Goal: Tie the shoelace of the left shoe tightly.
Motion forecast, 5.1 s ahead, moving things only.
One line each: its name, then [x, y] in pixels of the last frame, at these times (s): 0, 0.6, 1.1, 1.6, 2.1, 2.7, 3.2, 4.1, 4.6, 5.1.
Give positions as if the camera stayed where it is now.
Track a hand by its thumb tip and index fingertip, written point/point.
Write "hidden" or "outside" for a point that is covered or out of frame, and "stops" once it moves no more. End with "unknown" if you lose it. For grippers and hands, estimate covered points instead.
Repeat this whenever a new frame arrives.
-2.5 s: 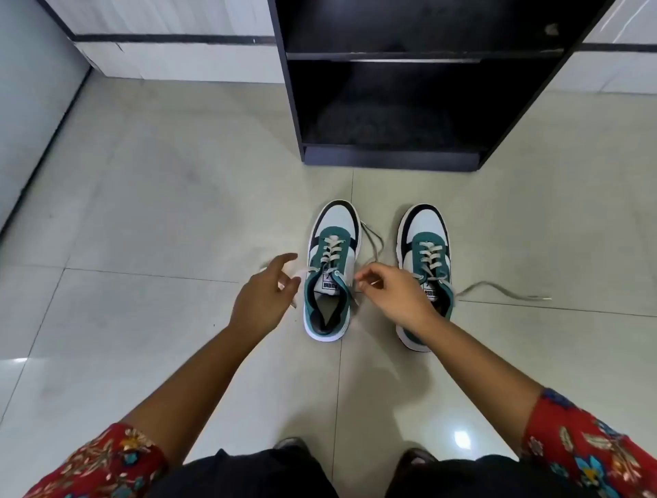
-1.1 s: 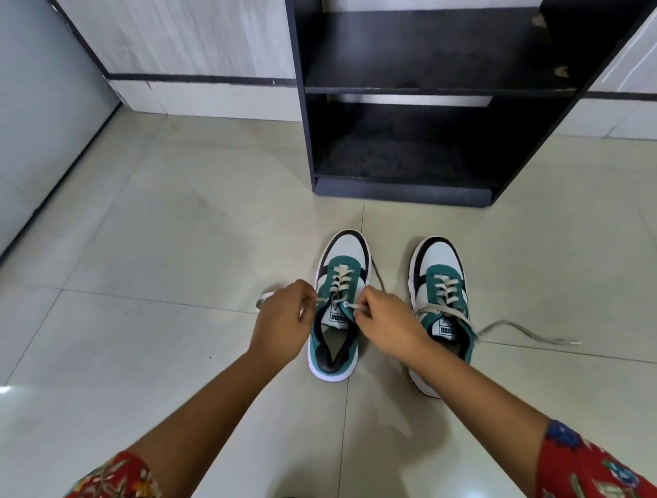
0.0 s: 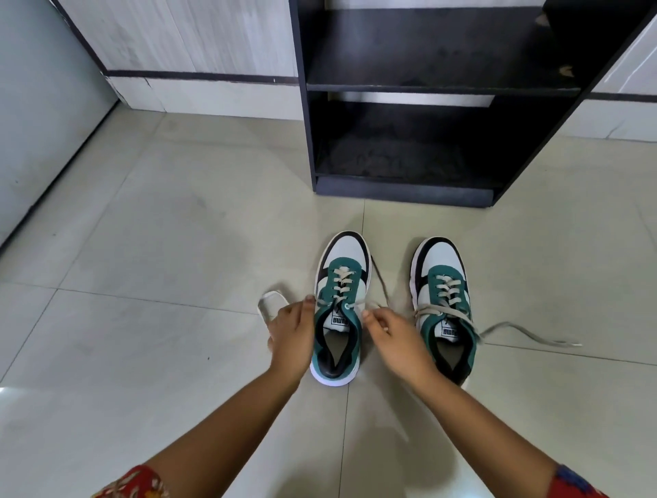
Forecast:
beige shoelace: [340, 298] [341, 299] [341, 288] [346, 293] [346, 294] [341, 304] [337, 300] [342, 312] stops
left hand: [306, 293]/[323, 303] [312, 295]/[322, 303] [342, 288]/[351, 304] [333, 281]/[336, 273] [348, 287]/[337, 303] [269, 272]/[250, 294] [311, 307]/[321, 286] [301, 306]/[303, 308] [314, 307]/[324, 303] [307, 310]/[316, 310]
right hand: [363, 310]/[360, 326] [367, 299]/[358, 302] [341, 304]/[334, 322] [344, 306]/[346, 293] [343, 302]/[342, 295] [416, 285]/[424, 295] [349, 313]/[359, 304] [371, 323]/[379, 333] [363, 309]/[365, 316] [367, 312]/[365, 323]

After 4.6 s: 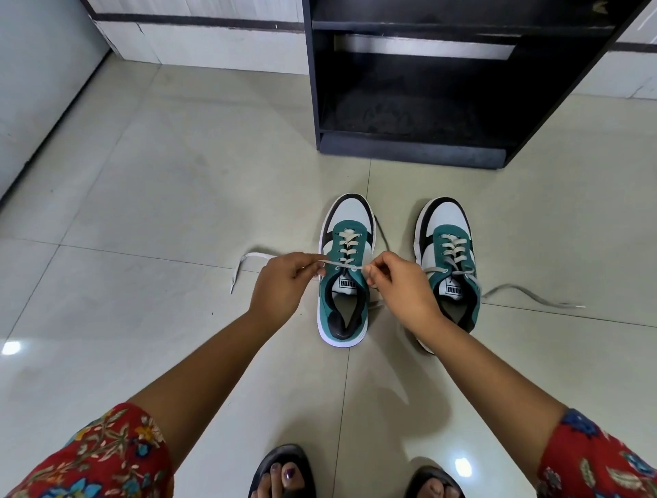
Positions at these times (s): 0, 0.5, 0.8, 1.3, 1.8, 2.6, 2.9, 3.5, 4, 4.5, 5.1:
left hand: [317, 262]/[327, 258] [310, 265]/[319, 266] [305, 269]/[316, 273] [315, 246]/[317, 255] [325, 239]/[337, 255] [345, 248]/[349, 251] [345, 254]/[339, 252] [336, 254]/[348, 260] [333, 262]/[341, 254] [329, 254]/[343, 248] [331, 256]/[331, 258]
right hand: [367, 264]/[369, 272] [371, 268]/[368, 279] [376, 271]/[373, 287] [380, 241]/[379, 258] [374, 240]/[365, 255] [354, 256]/[350, 226] [362, 242]/[358, 247] [353, 252]/[342, 252] [359, 256]/[360, 251] [354, 252]/[348, 252] [340, 266]/[347, 259]

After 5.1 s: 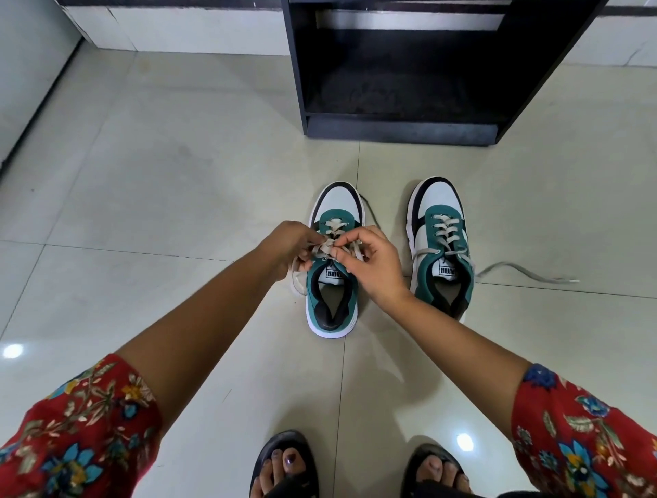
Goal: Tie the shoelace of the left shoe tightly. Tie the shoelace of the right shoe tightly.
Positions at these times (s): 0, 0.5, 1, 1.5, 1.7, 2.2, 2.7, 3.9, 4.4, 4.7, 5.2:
beige shoelace: [331, 247] [331, 247] [329, 259] [327, 256] [323, 250] [353, 239] stops
left hand: [322, 243]/[322, 244] [312, 240]/[313, 245] [285, 247]/[284, 244] [292, 254]/[300, 253] [293, 241]/[298, 245] [342, 234]/[337, 210] [429, 245]/[428, 239] [408, 240]/[386, 246] [411, 241]/[409, 257] [412, 240]/[410, 257] [416, 235]/[430, 240]
right hand: [331, 252]/[338, 244] [361, 238]/[364, 246] [367, 244]/[372, 254] [368, 261]/[370, 260] [350, 265]/[349, 252] [426, 253]/[413, 249] [472, 261]/[469, 259] [471, 266]/[495, 277] [479, 263]/[472, 291] [476, 254]/[470, 249] [474, 261]/[473, 253]

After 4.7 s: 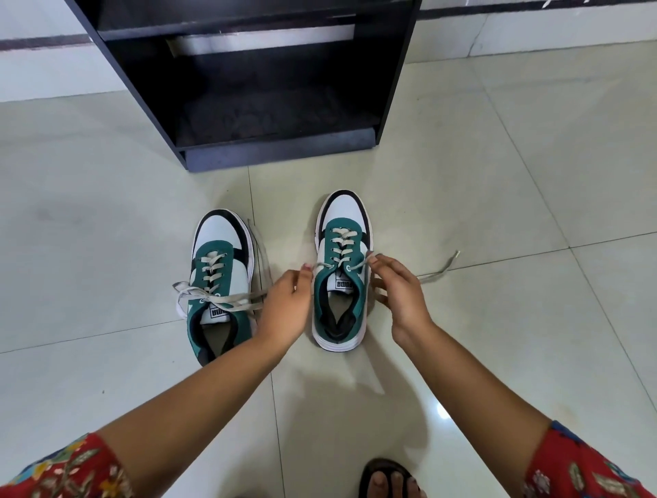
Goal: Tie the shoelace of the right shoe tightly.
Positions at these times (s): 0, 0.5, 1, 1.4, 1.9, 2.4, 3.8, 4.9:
beige shoelace: [343, 262] [345, 264] [344, 248] [343, 253] [341, 261] [344, 269] [345, 275] [345, 261]
left hand: [306, 263]/[314, 277] [311, 256]/[322, 259] [337, 246]/[336, 258] [322, 239]/[319, 256] [316, 225]/[296, 249] [282, 269]/[295, 249] [308, 273]/[307, 275] [336, 259]/[349, 260]
right hand: [370, 261]/[363, 258] [372, 267]/[366, 261] [354, 243]/[346, 254] [354, 275]/[345, 249] [375, 245]/[368, 255] [408, 302]/[413, 290] [376, 278]/[379, 289] [351, 260]/[346, 251]

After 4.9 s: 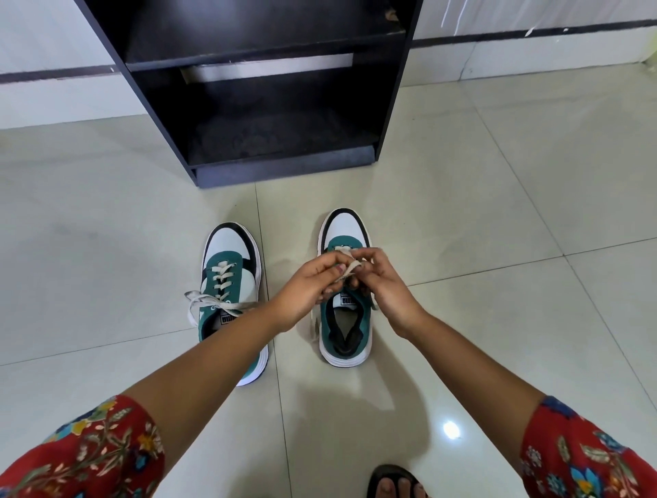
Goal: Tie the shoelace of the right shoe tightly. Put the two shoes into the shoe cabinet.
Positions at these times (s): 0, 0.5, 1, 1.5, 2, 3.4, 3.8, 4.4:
beige shoelace: [349, 268] [346, 268] [351, 266] [352, 266] [340, 273] [342, 286] [342, 292] [338, 289]
left hand: [341, 266]/[352, 266] [343, 263]/[342, 267] [351, 267]/[356, 251] [339, 273]/[349, 259] [333, 268]/[333, 276] [311, 265]/[309, 271] [315, 270]/[310, 276] [269, 277]/[272, 280]
right hand: [355, 267]/[350, 258] [357, 258]/[357, 262] [355, 258]/[354, 263] [356, 256]/[348, 259] [379, 248]/[377, 261] [381, 277]/[389, 285] [383, 285]/[394, 289] [376, 281]/[380, 282]

